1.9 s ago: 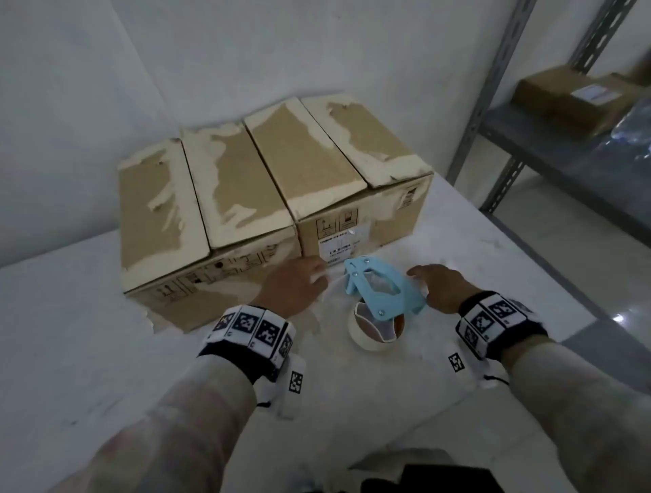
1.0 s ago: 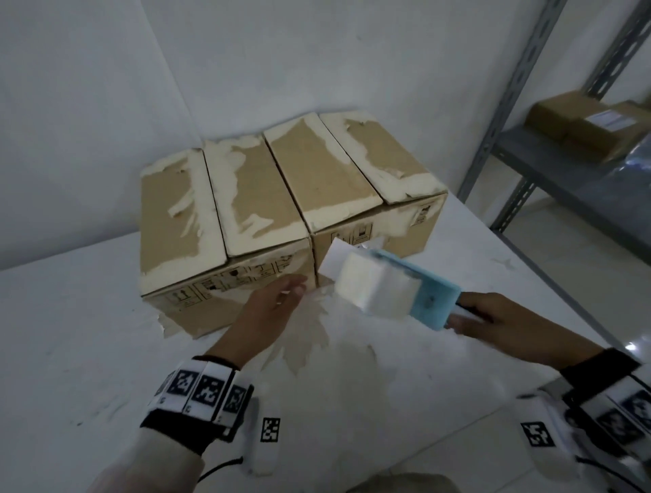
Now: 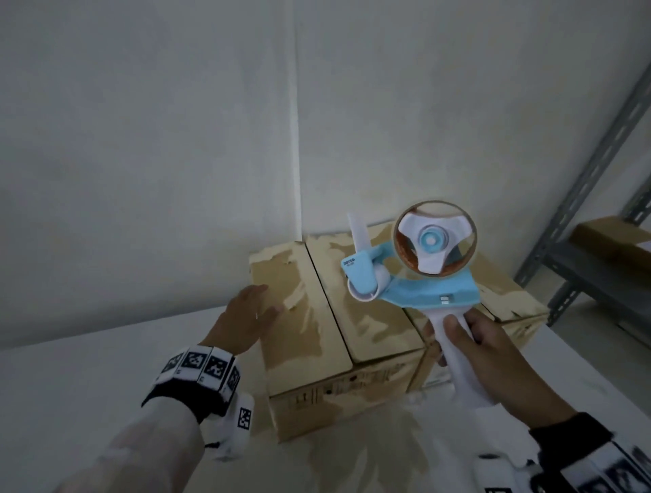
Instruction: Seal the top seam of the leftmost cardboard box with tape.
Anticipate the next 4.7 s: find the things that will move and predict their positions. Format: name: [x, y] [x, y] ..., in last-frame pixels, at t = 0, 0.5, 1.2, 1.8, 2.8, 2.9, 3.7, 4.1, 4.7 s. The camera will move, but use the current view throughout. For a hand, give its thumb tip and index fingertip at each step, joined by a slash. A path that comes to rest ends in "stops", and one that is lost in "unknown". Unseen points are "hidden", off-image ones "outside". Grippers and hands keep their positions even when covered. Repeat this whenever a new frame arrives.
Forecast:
blue and white tape dispenser: [427, 271] [411, 241] [371, 261] [322, 255] [282, 267] [298, 264] [274, 281] [268, 282] [263, 292]
worn cardboard box: [336, 325] [336, 334] [307, 392] [313, 383] stops
left hand: [279, 304]/[265, 283] [289, 324]/[274, 295] [287, 416]/[243, 426] [259, 284]/[270, 310] [235, 292]/[235, 297] [217, 285]/[218, 294] [212, 290]/[211, 299] stops
right hand: [441, 314]/[425, 323] [424, 275]/[414, 299] [384, 298]/[382, 322] [339, 299]/[337, 308] [315, 296]/[318, 295] [329, 294]/[331, 296] [295, 326]/[293, 299] [288, 321]/[285, 298] [287, 327]/[291, 305]

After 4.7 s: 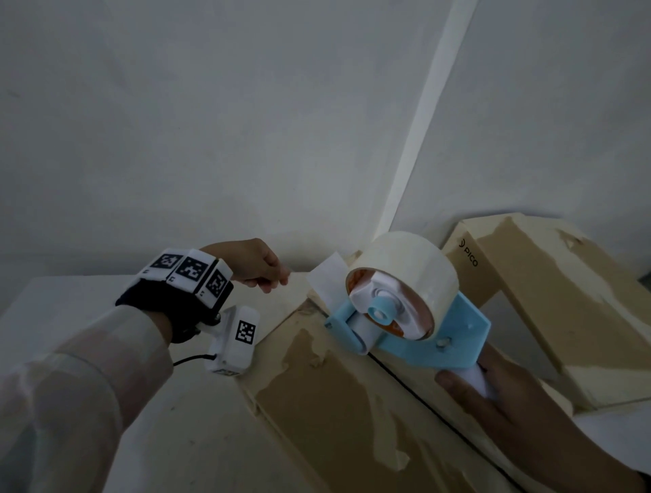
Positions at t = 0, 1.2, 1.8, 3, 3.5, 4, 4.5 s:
blue and white tape dispenser: [404, 313] [393, 311] [393, 307] [391, 319] [494, 395] [486, 385] [483, 392]
left hand: [290, 270]/[287, 282] [297, 299]/[299, 291] [300, 295]/[315, 301] [318, 303]/[304, 311] [326, 297]/[303, 324] [396, 414]/[380, 352] [406, 414]/[387, 346]
right hand: [460, 391]/[433, 334] [445, 387]/[427, 326] [440, 379]/[421, 326] [425, 378]/[432, 354] outside/[525, 421] [527, 479]/[526, 427] [529, 470]/[524, 432]

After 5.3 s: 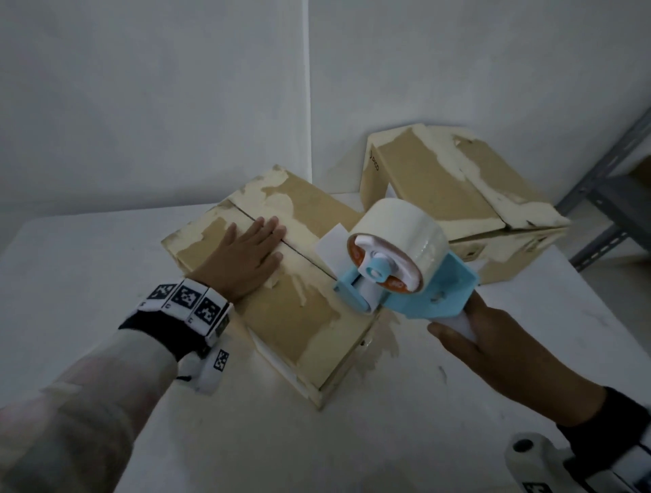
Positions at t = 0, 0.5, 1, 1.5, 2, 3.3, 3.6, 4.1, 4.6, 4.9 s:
blue and white tape dispenser: [399, 269] [432, 293] [476, 364] [459, 406] [488, 352] [492, 328] stops
left hand: [286, 250]/[287, 224] [345, 295]/[357, 264] [344, 295]/[354, 260] [344, 295]/[353, 262] [402, 318]/[383, 266] [381, 327]/[356, 274] [379, 341]/[350, 293] [245, 220]/[215, 205] [233, 205]/[217, 210] [233, 207]/[213, 206]
right hand: [427, 323]/[437, 310] [458, 358]/[462, 342] [509, 432]/[488, 403] [495, 443]/[487, 437] [512, 431]/[529, 401] [377, 318]/[383, 283] [378, 320]/[382, 283] [358, 299]/[354, 293] [259, 209]/[265, 186] [272, 238]/[267, 208]

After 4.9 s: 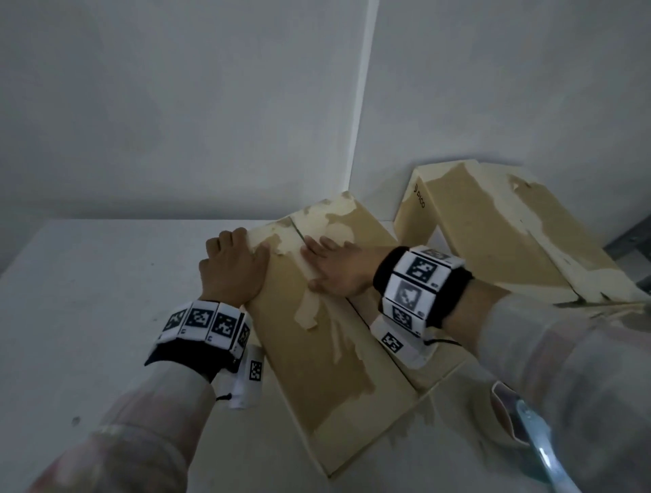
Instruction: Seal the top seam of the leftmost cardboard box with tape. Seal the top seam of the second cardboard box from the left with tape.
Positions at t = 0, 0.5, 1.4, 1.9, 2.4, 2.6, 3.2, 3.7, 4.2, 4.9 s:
blue and white tape dispenser: [521, 425] [521, 425] [521, 425] [521, 425] [521, 425] [554, 437] [650, 466] [543, 359] [436, 319] [450, 312]
worn cardboard box: [346, 325] [346, 325] [342, 324] [345, 324] [350, 339] stops
left hand: [265, 242]/[242, 236] [261, 243]/[239, 236] [296, 334]/[260, 300] [302, 326]/[276, 290] [336, 355]/[313, 330] [345, 357]/[321, 347] [352, 365]/[327, 346] [351, 300]/[364, 303] [288, 290]/[331, 321] [322, 325]/[334, 332]
right hand: [307, 283]/[302, 245] [386, 396]/[363, 329] [417, 362]/[424, 312] [418, 387]/[431, 332] [510, 478]/[580, 438] [525, 474]/[585, 444] [604, 489]/outside [525, 401]/[546, 375] [469, 370]/[452, 329] [458, 374]/[447, 327]

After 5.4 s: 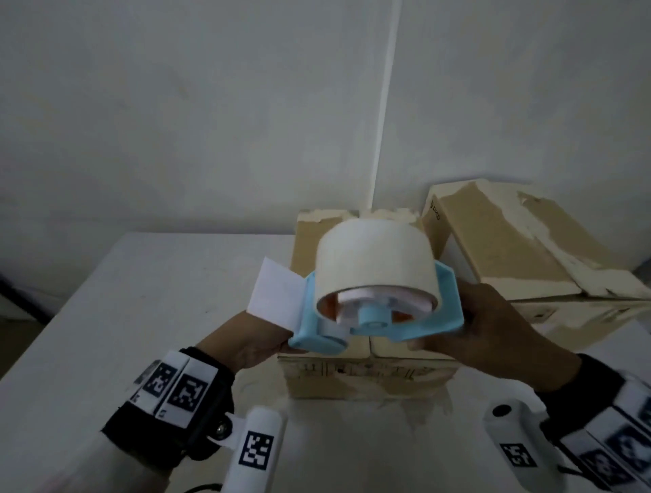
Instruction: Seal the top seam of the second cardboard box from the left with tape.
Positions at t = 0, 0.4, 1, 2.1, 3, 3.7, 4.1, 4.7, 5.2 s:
blue and white tape dispenser: [376, 295] [385, 314] [408, 314] [394, 326] [420, 327] [560, 338] [568, 357] [541, 351] [546, 363]
worn cardboard box: [366, 315] [366, 315] [366, 315] [366, 315] [366, 315] [366, 315] [373, 297] [370, 294] [365, 295]
left hand: [317, 330]/[314, 312] [275, 332]/[278, 338] [266, 331]/[272, 347] [279, 350]/[283, 372] [316, 335]/[305, 293] [317, 325]/[305, 300] [316, 323]/[304, 291] [404, 341]/[388, 299] [428, 349]/[391, 300]
right hand: [413, 338]/[393, 288] [428, 352]/[411, 308] [470, 353]/[440, 308] [450, 359]/[425, 317] [452, 360]/[427, 321] [584, 382]/[565, 346] [589, 411]/[542, 364] [552, 411]/[530, 376] [579, 420]/[530, 373]

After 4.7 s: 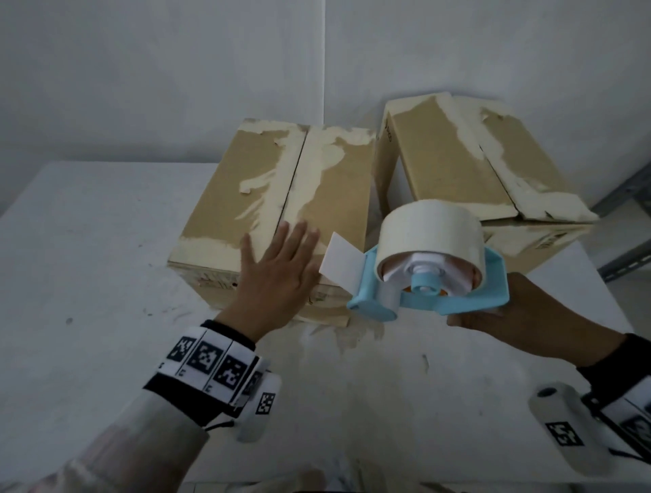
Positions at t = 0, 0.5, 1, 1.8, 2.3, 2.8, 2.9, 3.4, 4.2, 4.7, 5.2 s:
blue and white tape dispenser: [429, 267] [441, 281] [431, 301] [455, 322] [448, 343] [447, 334] stops
left hand: [318, 266]/[315, 225] [334, 272]/[318, 225] [332, 271]/[319, 227] [327, 271]/[321, 228] [275, 260]/[281, 229] [238, 257]/[261, 230] [241, 264]/[262, 231] [243, 267]/[256, 251] [187, 264]/[190, 240] [172, 264]/[171, 251] [168, 269]/[171, 256]
right hand: [446, 330]/[434, 297] [471, 338]/[440, 295] [458, 343]/[458, 306] [499, 379]/[495, 345] [490, 379]/[481, 337] [368, 272]/[370, 252] [336, 263]/[345, 247] [261, 269]/[275, 257] [329, 285]/[350, 260] [349, 286]/[355, 277] [351, 290]/[355, 281]

